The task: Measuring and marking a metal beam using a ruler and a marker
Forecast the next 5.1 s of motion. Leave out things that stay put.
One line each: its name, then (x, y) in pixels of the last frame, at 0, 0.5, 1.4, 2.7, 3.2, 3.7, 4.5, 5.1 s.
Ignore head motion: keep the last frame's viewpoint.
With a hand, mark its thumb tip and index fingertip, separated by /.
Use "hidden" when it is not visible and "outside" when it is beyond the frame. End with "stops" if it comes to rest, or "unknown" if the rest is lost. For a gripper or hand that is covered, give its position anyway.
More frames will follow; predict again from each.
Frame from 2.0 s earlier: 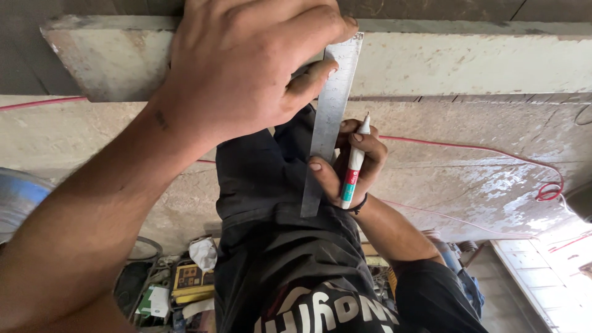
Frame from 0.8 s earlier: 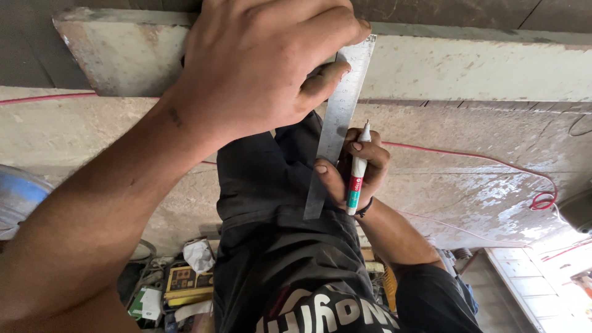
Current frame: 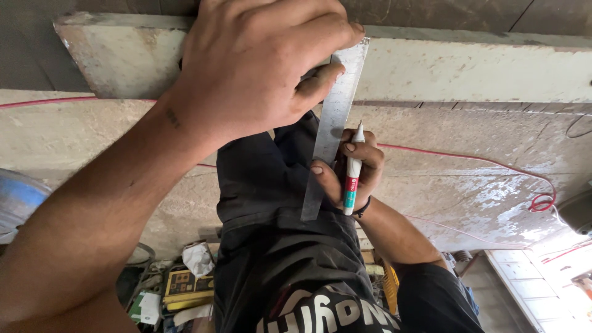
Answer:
white marker with red and green label: (353, 172) (373, 177) (489, 104) (456, 111) (438, 128) (442, 125) (442, 121) (438, 120)
left hand: (331, 55)/(349, 38) (336, 57)/(343, 41) (336, 58)/(335, 45) stops
right hand: (317, 167)/(351, 153) (347, 163)/(372, 153) (435, 105)/(457, 79) (390, 115)/(433, 99) (376, 134)/(404, 107) (380, 128)/(410, 107) (380, 121)/(411, 106) (376, 119)/(408, 107)

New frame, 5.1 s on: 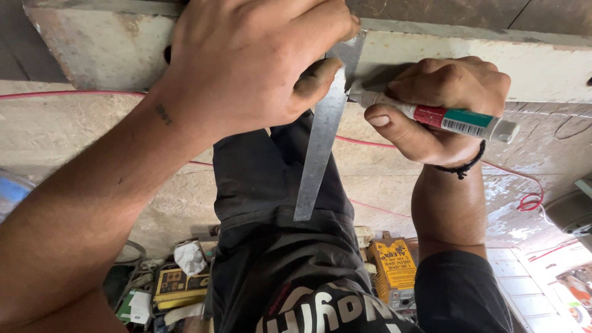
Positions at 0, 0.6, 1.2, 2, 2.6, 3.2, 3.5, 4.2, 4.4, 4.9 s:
white marker with red and green label: (433, 117) (439, 113) (435, 115) (435, 114) (437, 114) (438, 113) (448, 117) (438, 118) (438, 118) (433, 120)
left hand: (330, 49)/(330, 38) (328, 51)/(330, 38) (325, 48)/(327, 40) (323, 48)/(322, 39) (326, 50)/(328, 38) (327, 49)/(319, 42) (329, 46)/(323, 39) (330, 52)/(319, 41) stops
right hand: (370, 114)/(403, 103) (376, 106)/(404, 94) (372, 104)/(402, 96) (371, 102)/(402, 92) (371, 100)/(404, 89) (372, 100)/(402, 90) (385, 113)/(408, 98) (375, 110)/(406, 96) (375, 110)/(406, 96) (370, 110)/(402, 98)

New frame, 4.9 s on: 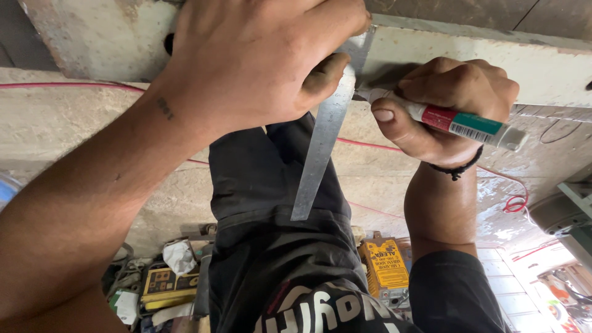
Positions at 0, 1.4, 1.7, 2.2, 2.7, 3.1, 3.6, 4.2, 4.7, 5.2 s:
steel ruler: (327, 127) (327, 127) (328, 126) (332, 122) (343, 114) (344, 110) (345, 111) (340, 113) (343, 112) (337, 113)
white marker with red and green label: (441, 119) (445, 122) (445, 122) (437, 121) (447, 119) (434, 120) (431, 122) (426, 123) (460, 114) (450, 176)
left hand: (340, 53)/(327, 39) (339, 53)/(328, 40) (339, 52)/(329, 39) (336, 46)/(339, 30) (346, 41)/(339, 35) (343, 46)/(340, 42) (344, 41)/(337, 37) (340, 44)/(310, 49) (344, 40)/(342, 36) (335, 44)/(340, 31)
right hand: (378, 108)/(409, 96) (379, 112)/(413, 101) (378, 112)/(415, 100) (374, 115)/(403, 99) (378, 105)/(400, 113) (370, 118)/(389, 100) (366, 124)/(387, 114) (364, 126)/(380, 107) (388, 115)/(403, 108) (404, 128)/(457, 119)

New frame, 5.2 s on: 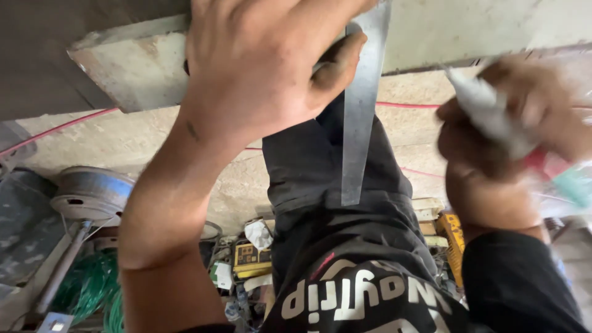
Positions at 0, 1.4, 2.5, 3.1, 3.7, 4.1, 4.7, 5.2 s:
steel ruler: (361, 102) (353, 112) (305, 121) (355, 113) (390, 119) (385, 109) (377, 97) (377, 92)
white marker with red and green label: (527, 146) (380, 154) (336, 171) (384, 159) (503, 163) outside (553, 60) (552, 60)
left hand: (349, 27)/(351, 13) (351, 31)/(358, 5) (205, 64)/(199, 10) (353, 62)/outside (408, 61)/outside (401, 49)/outside (391, 42)/outside (395, 33)/outside
right hand: (462, 94)/(534, 74) (352, 147)/(352, 139) (307, 162)/(312, 156) (357, 149)/(358, 143) (471, 165)/(462, 138) (487, 62)/(547, 10) (462, 38)/(508, 18) (464, 37)/(523, 16)

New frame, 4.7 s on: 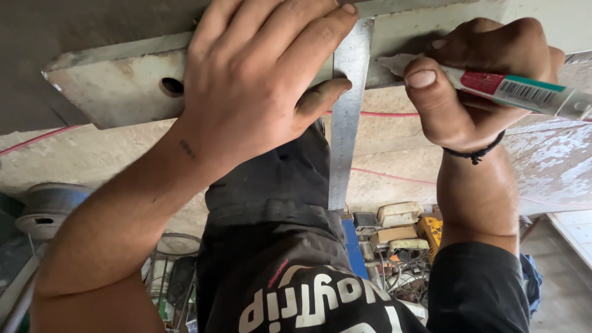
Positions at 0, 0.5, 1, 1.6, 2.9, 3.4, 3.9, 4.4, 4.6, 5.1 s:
steel ruler: (345, 116) (345, 111) (345, 110) (344, 110) (341, 111) (341, 110) (342, 110) (347, 128) (325, 142) (167, 150)
white marker with red and green label: (483, 84) (481, 84) (481, 84) (479, 87) (475, 90) (475, 91) (479, 92) (368, 163) (343, 188) (215, 198)
left hand: (354, 69)/(346, 14) (357, 62)/(348, 12) (352, 60)/(349, 10) (357, 61)/(346, 12) (351, 63)/(343, 14) (349, 62)/(343, 15) (346, 67)/(343, 14) (349, 73)/(345, 26) (311, 103)/(313, 41) (101, 116)/(91, 55)
right hand: (412, 66)/(449, 49) (413, 65)/(459, 48) (413, 64)/(456, 49) (412, 65)/(449, 53) (409, 67)/(446, 56) (409, 64)/(453, 56) (417, 67)/(460, 56) (353, 166)/(351, 164) (316, 186)/(326, 194) (195, 195)/(212, 201)

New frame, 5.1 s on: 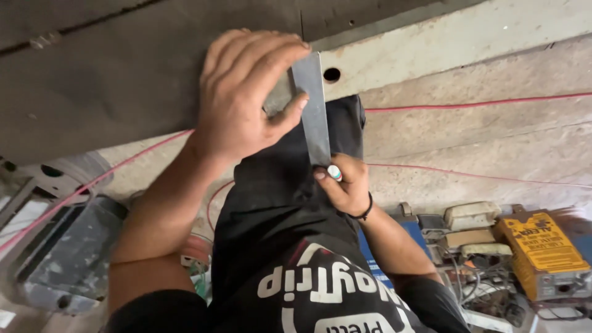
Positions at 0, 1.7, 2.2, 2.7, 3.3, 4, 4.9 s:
steel ruler: (315, 125) (333, 111) (325, 107) (325, 107) (325, 107) (323, 108) (342, 117)
white marker with red and green label: (333, 172) (444, 76) (436, 82) (434, 81) (434, 81) (436, 86) (380, 156)
left hand: (310, 89)/(305, 48) (338, 74)/(325, 36) (339, 65)/(322, 30) (340, 66)/(323, 30) (339, 65)/(321, 31) (337, 67)/(322, 29) (341, 72)/(327, 37)
right hand: (319, 169)/(328, 176) (386, 79)/(425, 52) (378, 75)/(422, 54) (374, 71)/(419, 56) (376, 75)/(422, 55) (375, 75)/(423, 59) (358, 156)/(365, 145)

